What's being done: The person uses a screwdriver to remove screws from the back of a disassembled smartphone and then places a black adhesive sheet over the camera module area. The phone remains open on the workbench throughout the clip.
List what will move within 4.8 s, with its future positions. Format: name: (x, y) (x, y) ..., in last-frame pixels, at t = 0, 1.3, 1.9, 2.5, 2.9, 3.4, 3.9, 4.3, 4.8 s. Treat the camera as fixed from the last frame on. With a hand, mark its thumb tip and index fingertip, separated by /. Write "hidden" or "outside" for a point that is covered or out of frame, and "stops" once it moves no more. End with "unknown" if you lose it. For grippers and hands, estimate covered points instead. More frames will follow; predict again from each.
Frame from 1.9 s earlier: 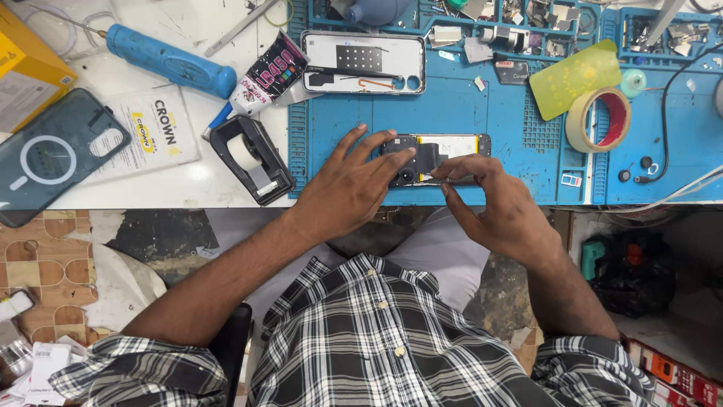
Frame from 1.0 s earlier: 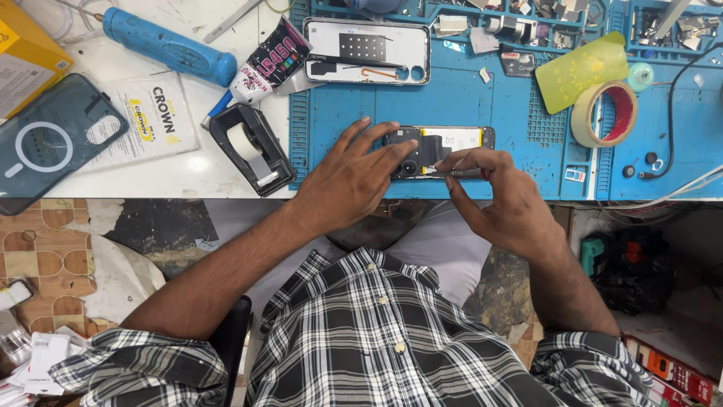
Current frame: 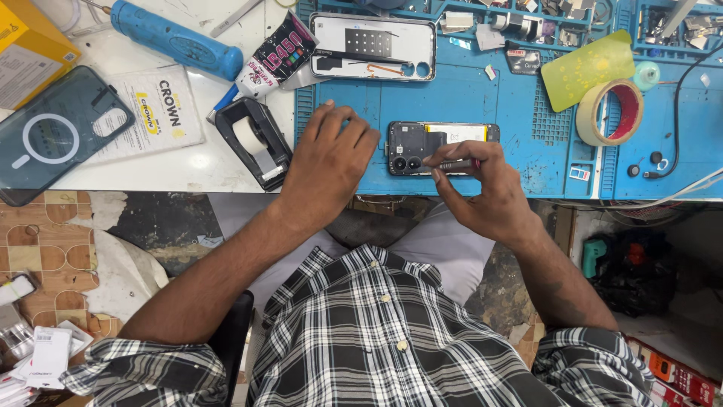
precision screwdriver with red cap: (454, 165) hidden (444, 165) (447, 166) (450, 167) (466, 162) (456, 164) (458, 161) (437, 169)
left hand: (355, 152)/(369, 135) (372, 137)/(378, 119) (373, 149)/(381, 130) (377, 146)/(382, 133) (379, 151)/(394, 127) (370, 148)/(383, 127) (388, 163)/(406, 134) (382, 156)/(407, 119) (388, 157)/(414, 120)
right hand: (437, 172)/(456, 151) (425, 194)/(439, 178) (433, 180)/(448, 165) (439, 184)/(443, 167) (435, 178)/(446, 157) (450, 171)/(469, 154) (443, 175)/(457, 153) (443, 172)/(458, 150) (434, 173)/(436, 159)

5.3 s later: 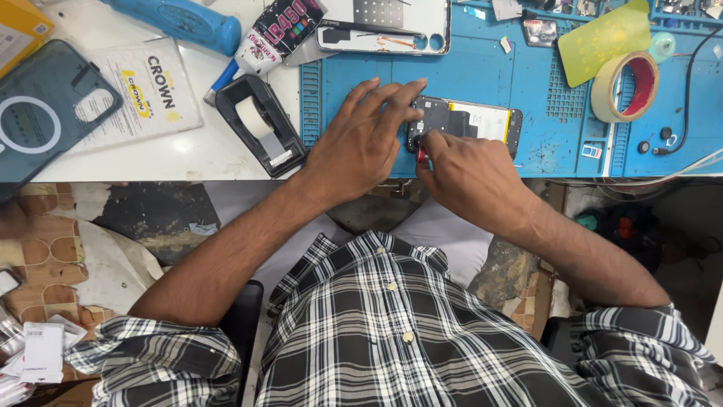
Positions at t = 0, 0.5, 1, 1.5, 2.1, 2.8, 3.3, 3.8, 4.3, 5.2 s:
precision screwdriver with red cap: (421, 153) (434, 141) (419, 111) (531, 51) (509, 115) (473, 138) (461, 135) (463, 133) (466, 124) (500, 106)
left hand: (392, 138)/(416, 81) (393, 121)/(415, 82) (387, 111)/(400, 72) (399, 149)/(413, 110) (379, 149)/(392, 120) (411, 177)/(416, 136) (414, 176)/(417, 132) (417, 175)/(418, 130) (417, 174)/(419, 126) (413, 167)/(412, 123)
right hand: (422, 165)/(437, 153) (430, 155)/(445, 140) (416, 120)/(420, 106) outside (476, 123)/(527, 91) (456, 148)/(480, 132) (456, 142)/(483, 134) (459, 145)/(479, 131) (464, 133)/(501, 105) (499, 108)/(509, 86)

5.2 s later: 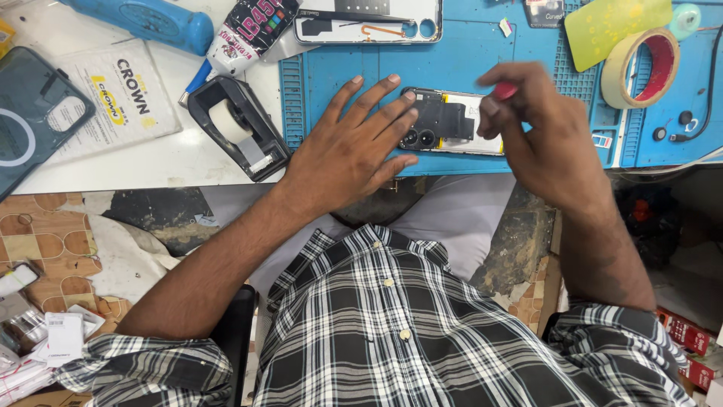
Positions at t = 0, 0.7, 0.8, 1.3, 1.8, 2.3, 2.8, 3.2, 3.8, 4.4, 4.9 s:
precision screwdriver with red cap: (499, 95) (470, 106) (470, 106) (456, 120) (444, 128) (451, 120) (454, 124) (454, 110) (451, 107) (478, 107) (458, 112)
left hand: (409, 162)/(407, 115) (388, 138)/(395, 112) (388, 139)/(397, 112) (393, 147)/(405, 120) (389, 142)/(406, 119) (390, 141)/(405, 119) (393, 139)/(406, 116) stops
right hand: (498, 97)/(509, 73) (469, 94)/(485, 85) (467, 95)/(484, 85) (457, 115)/(467, 107) (434, 136)/(461, 125) (436, 128)/(462, 110) (436, 137)/(457, 112) (447, 121)/(473, 98) (444, 124)/(469, 104) (460, 114)/(491, 90) (441, 120)/(465, 99)

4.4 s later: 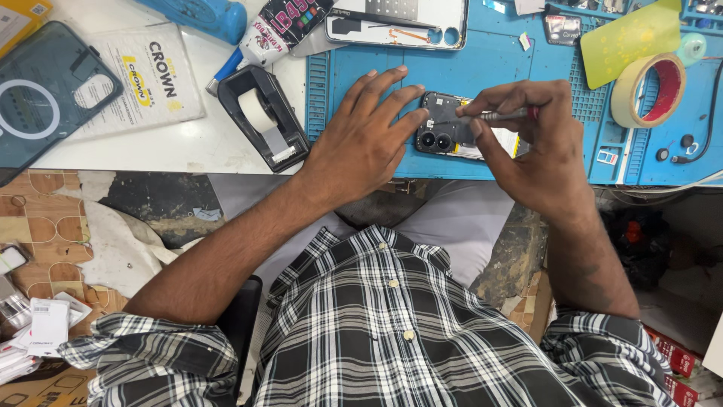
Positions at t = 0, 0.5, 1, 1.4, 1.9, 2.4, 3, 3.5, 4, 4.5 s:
precision screwdriver with red cap: (495, 115) (474, 119) (468, 123) (453, 133) (462, 110) (465, 114) (463, 115) (487, 107) (480, 110) (470, 118)
right hand: (476, 121)/(510, 100) (457, 126)/(484, 107) (453, 130)/(477, 112) (444, 132)/(453, 115) (446, 128)/(473, 103) (448, 124)/(476, 97) (449, 132)/(469, 106) (470, 114)/(504, 94) (465, 118)/(492, 93) (457, 131)/(481, 106)

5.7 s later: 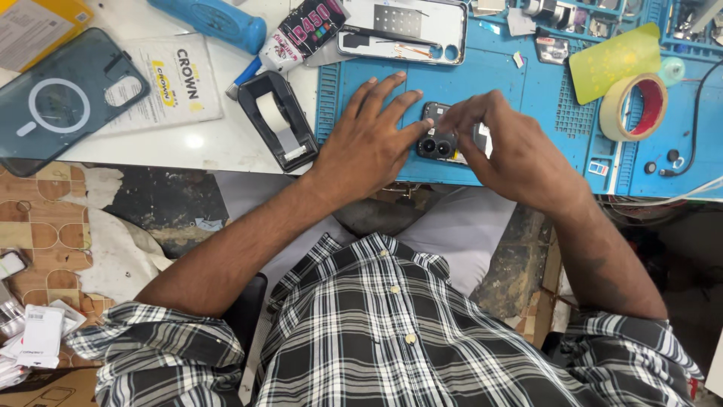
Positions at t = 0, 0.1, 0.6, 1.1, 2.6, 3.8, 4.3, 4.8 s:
precision screwdriver with red cap: (461, 123) (469, 113) (471, 115) (466, 118) (480, 101) (457, 104) (453, 108) (467, 97)
left hand: (405, 146)/(422, 124) (405, 145)/(424, 123) (406, 146)/(424, 125) (405, 150)/(422, 127) (404, 151)/(420, 128) (399, 151)/(418, 128) (401, 145)/(421, 123) (352, 72)/(406, 60)
right hand: (451, 130)/(470, 108) (454, 125)/(477, 102) (455, 124)/(476, 103) (452, 132)/(471, 108) (463, 109)/(489, 86) (444, 111)/(465, 89) (454, 120)/(464, 95) (448, 104)/(473, 75)

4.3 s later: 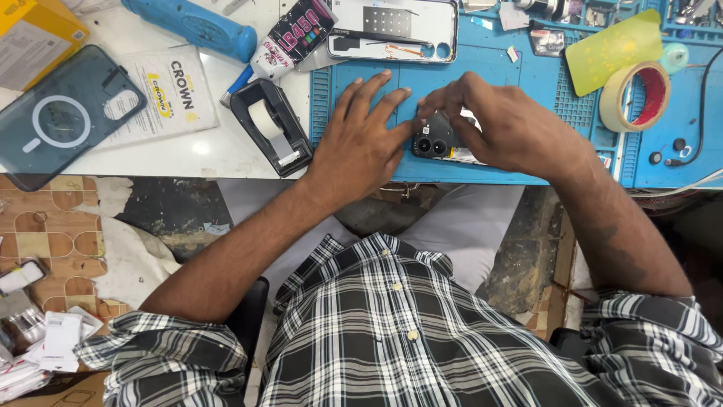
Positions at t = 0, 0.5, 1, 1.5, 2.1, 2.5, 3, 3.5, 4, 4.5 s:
precision screwdriver with red cap: (447, 106) (461, 94) (464, 85) (458, 93) (474, 91) (469, 98) (451, 109) (460, 86) (465, 84) (462, 91)
left hand: (399, 145)/(418, 122) (342, 75)/(399, 60) (324, 74)/(398, 65) (312, 77)/(396, 67) (416, 141)/(417, 106) (410, 150)/(424, 115) (402, 147)/(415, 94) stops
right hand: (450, 118)/(458, 92) (442, 102)/(466, 72) (445, 104)/(465, 74) (446, 109)/(467, 82) (462, 99)/(488, 69) (455, 111)/(474, 81) (451, 118)/(462, 102) (451, 90)/(471, 65) (451, 101)/(469, 70) (454, 95)/(469, 69)

